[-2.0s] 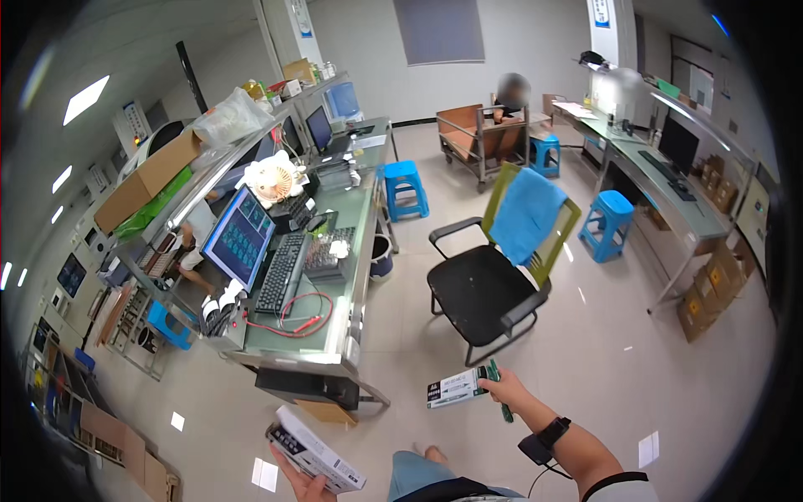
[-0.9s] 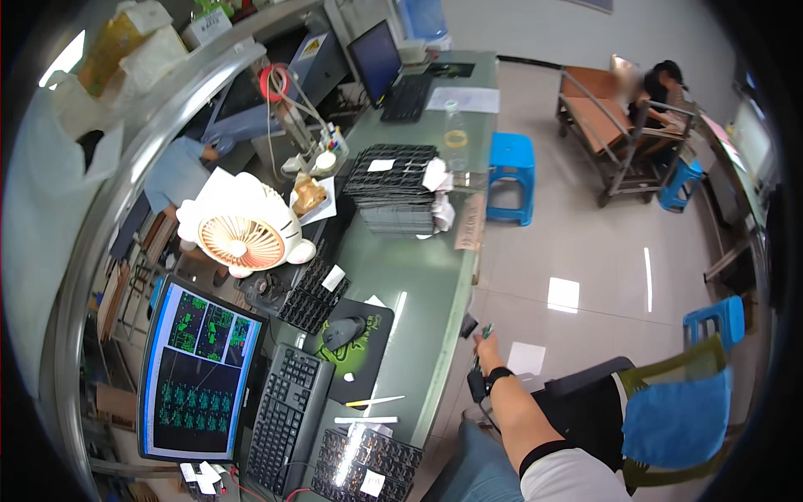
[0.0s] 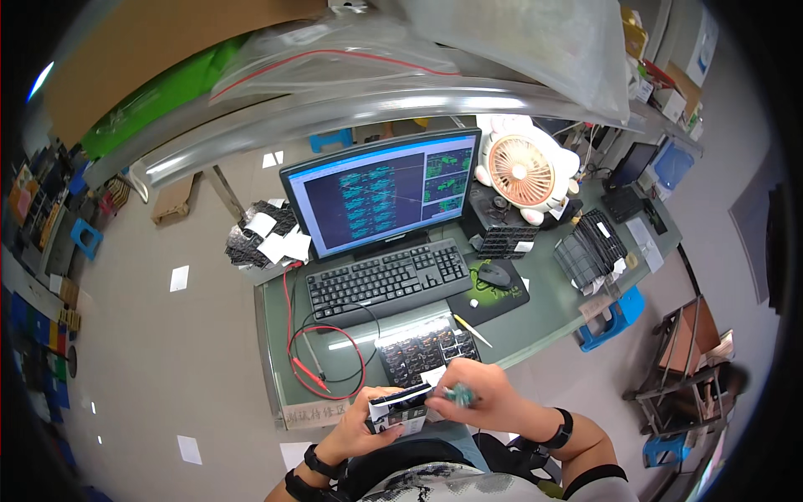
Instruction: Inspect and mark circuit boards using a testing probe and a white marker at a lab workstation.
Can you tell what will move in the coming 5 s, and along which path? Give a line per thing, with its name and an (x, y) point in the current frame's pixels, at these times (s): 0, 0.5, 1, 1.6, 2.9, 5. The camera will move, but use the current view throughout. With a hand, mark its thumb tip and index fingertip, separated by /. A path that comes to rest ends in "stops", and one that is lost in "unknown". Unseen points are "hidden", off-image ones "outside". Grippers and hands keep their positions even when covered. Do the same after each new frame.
black and white marker box: (399, 410) (405, 426) (387, 429) (375, 421) (436, 410) (473, 387)
bunch of green markers: (459, 397) (459, 406) (513, 322) (475, 302) (481, 361) (485, 348)
black marker pen: hidden hidden (448, 361) (421, 320) stops
clear plastic pen wrapper: hidden hidden (448, 361) (419, 316) stops
left hand: (402, 431)/(392, 398) (405, 454)/(399, 407) (387, 443)/(394, 416) (382, 444)/(387, 406) (452, 400)/(452, 401) (484, 379)/(489, 354)
right hand: (434, 408)/(438, 397) (442, 421)/(438, 408) (483, 332)/(488, 331) (466, 317)/(470, 312) (470, 386)/(465, 363) (510, 374)/(504, 332)

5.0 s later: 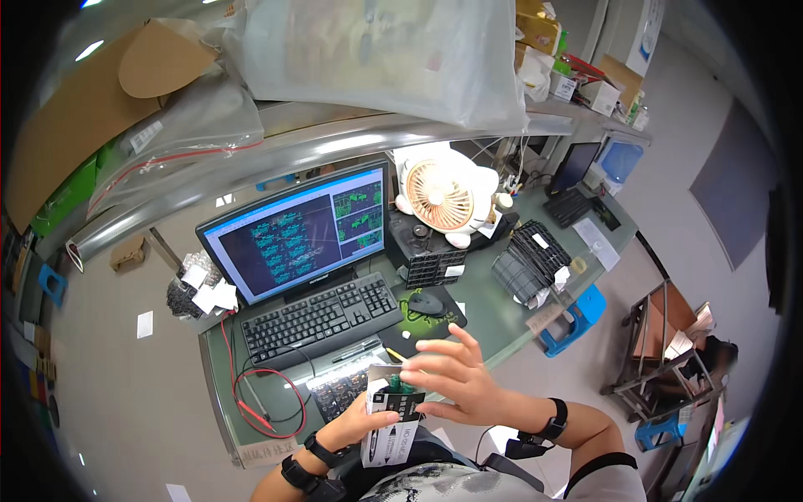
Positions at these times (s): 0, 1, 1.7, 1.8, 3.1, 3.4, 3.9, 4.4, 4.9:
black and white marker box: (393, 424) (455, 374) (506, 353) (513, 355) (513, 362) (509, 362) (514, 357) (525, 344) hidden
workbench drawer: hidden hidden (520, 348) (520, 349) (531, 374) (534, 371) (535, 371) (534, 372) (522, 355)
left hand: (399, 417)/(409, 390) (448, 365)/(436, 348) (500, 351)/(481, 322) (508, 351)/(484, 318) (517, 375)/(502, 372) (517, 371)/(504, 373) (522, 367)/(506, 359) (533, 370)/(531, 354) (490, 422)/(484, 420)
right hand: (417, 414)/(403, 374) (524, 312)/(510, 290) (522, 345)/(520, 345) (522, 345)/(520, 346) (538, 381)/(536, 381) (540, 379)/(538, 380) (542, 379)/(540, 379) (541, 382)/(537, 381) (527, 363)/(524, 362)

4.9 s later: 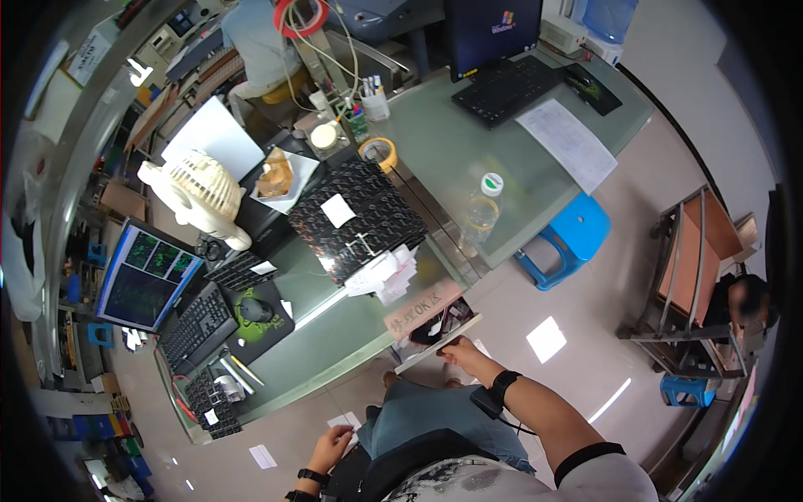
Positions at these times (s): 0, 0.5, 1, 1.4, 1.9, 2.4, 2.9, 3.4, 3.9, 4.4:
black and green office chair: hidden hidden hidden hidden (370, 483) (385, 471) (353, 476) (326, 478) (304, 479) (298, 466)
left hand: (349, 434)/(351, 428) (299, 450)/(303, 446) (289, 454)/(295, 451) (291, 463)/(295, 459) (246, 467)/(249, 463) (253, 424)/(255, 419) (285, 449)/(287, 446) (298, 469)/(299, 468) (300, 488)/(306, 493) (278, 467)/(286, 475)
right hand: (442, 347)/(442, 343) (434, 327)/(439, 321) (448, 322)/(452, 315) (441, 337)/(443, 327) (447, 418)/(451, 412) (422, 457)/(429, 460) (417, 439)/(432, 439) (416, 425)/(426, 426) (439, 425)/(449, 423) (445, 438)/(456, 426)

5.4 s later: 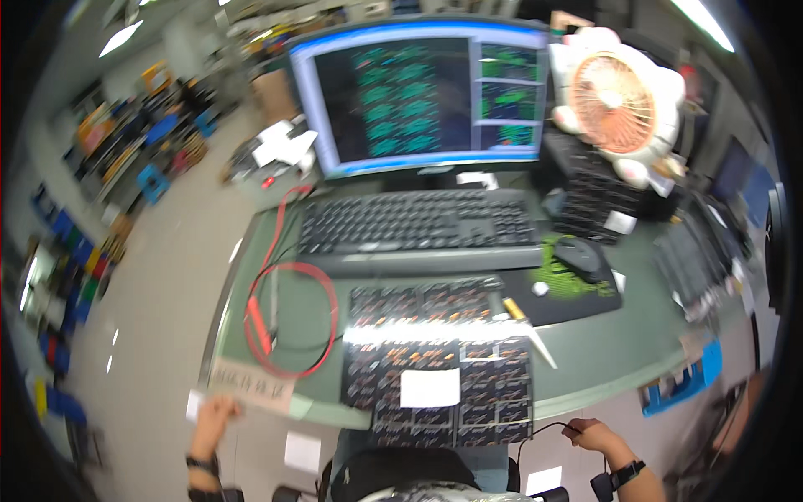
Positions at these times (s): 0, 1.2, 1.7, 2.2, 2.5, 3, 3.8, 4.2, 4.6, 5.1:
black marker pen: (461, 288) (461, 288) (461, 288) (461, 288) (461, 288) (461, 288) (461, 288) (461, 288) (462, 284) (563, 272)
red and gray test probes: (265, 316) (261, 283) (227, 280) (280, 261) (302, 239) (327, 266) (331, 263) (329, 261) (285, 285) (309, 331)
white and yellow pen tool: (529, 331) (529, 331) (546, 324) (574, 263) (565, 308) (558, 314) (560, 288) (512, 287) (534, 322) (534, 316)
clear plastic pen wrapper: (460, 288) (460, 288) (460, 288) (460, 288) (460, 288) (460, 288) (460, 288) (460, 288) (462, 284) (564, 272)
left hand: (228, 398)/(235, 410) (269, 296)/(251, 272) (220, 243)/(229, 252) (270, 215)/(300, 235) (302, 219)/(333, 234) (359, 274)/(371, 275) (352, 277)/(354, 280) (348, 263)/(350, 281) (300, 291)/(299, 293) (268, 386)/(280, 392)
right hand: (566, 437)/(567, 434) (546, 311)/(549, 299) (528, 294)/(520, 293) (540, 255)/(533, 252) (528, 333)/(525, 316) (521, 339)/(521, 321) (544, 284)/(548, 277) (502, 296)/(498, 278) (498, 295)/(496, 277) (589, 275)/(592, 267)

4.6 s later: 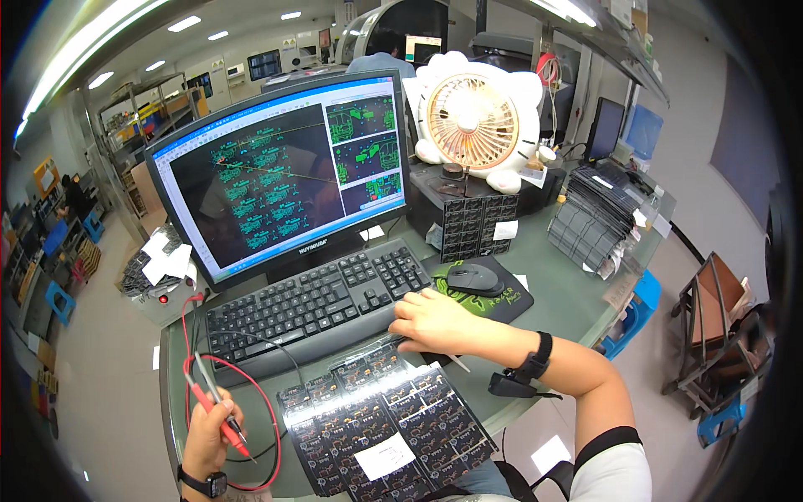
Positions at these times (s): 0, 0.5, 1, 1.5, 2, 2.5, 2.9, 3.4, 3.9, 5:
black marker pen: (370, 349) (461, 309) (536, 465) (513, 459) (513, 465) (534, 428) (528, 428) (496, 475) (476, 477) outside
red and gray test probes: (216, 408) (240, 432) stops
clear plastic pen wrapper: (370, 349) (461, 309) (536, 465) (513, 459) (513, 465) (534, 428) (525, 440) (500, 472) hidden hidden
left hand: (230, 407)/(231, 409) (247, 500)/(260, 501) outside/(504, 478) (508, 492)/outside (505, 498)/outside (508, 445)/(503, 476) (509, 458)/(509, 480) (485, 480)/(470, 500) (458, 490)/outside outside
right hand: (407, 345)/(398, 330) (484, 297)/(484, 289) (537, 453)/(530, 448) (523, 451)/(522, 448) (512, 470)/(498, 476) (524, 438)/(524, 440) (515, 452)/(507, 444) (504, 471)/(511, 459) (529, 385)/(527, 386) (559, 446)/(530, 438)

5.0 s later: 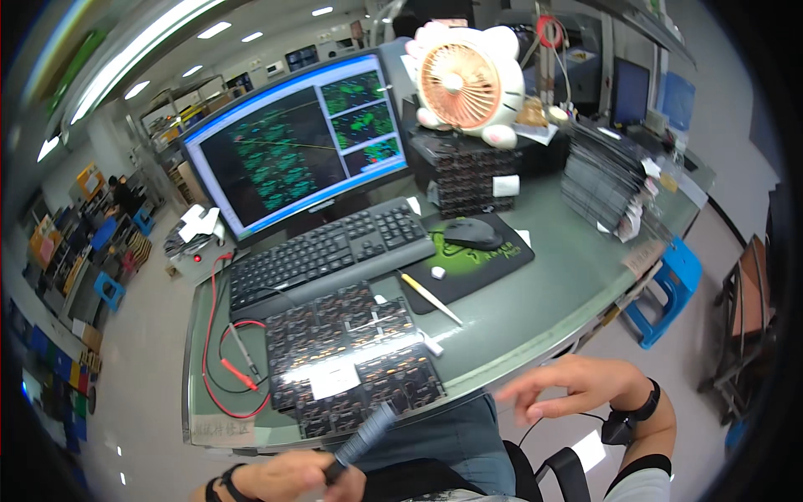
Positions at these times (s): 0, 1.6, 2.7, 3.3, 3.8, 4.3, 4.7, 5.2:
black marker pen: (360, 443) (356, 312) (355, 316) (393, 322) (398, 335) (351, 308) (347, 312) (360, 237)
black marker cap: hidden hidden hidden hidden (286, 406) (289, 369) (292, 369) (363, 282)
left hand: (313, 471)/outside (292, 413)/(310, 408) (294, 411)/(311, 408) (275, 412)/(294, 407) (287, 413)/(296, 407) (275, 370)/(311, 389) (280, 376)/(310, 393) (238, 321)/(264, 331)
right hand: (534, 414)/(502, 397) (329, 334)/(339, 328) (329, 340)/(337, 332) (363, 348)/(375, 343) (365, 357)/(376, 348) (332, 331)/(336, 320) (316, 335)/(317, 323) (338, 236)/(356, 254)

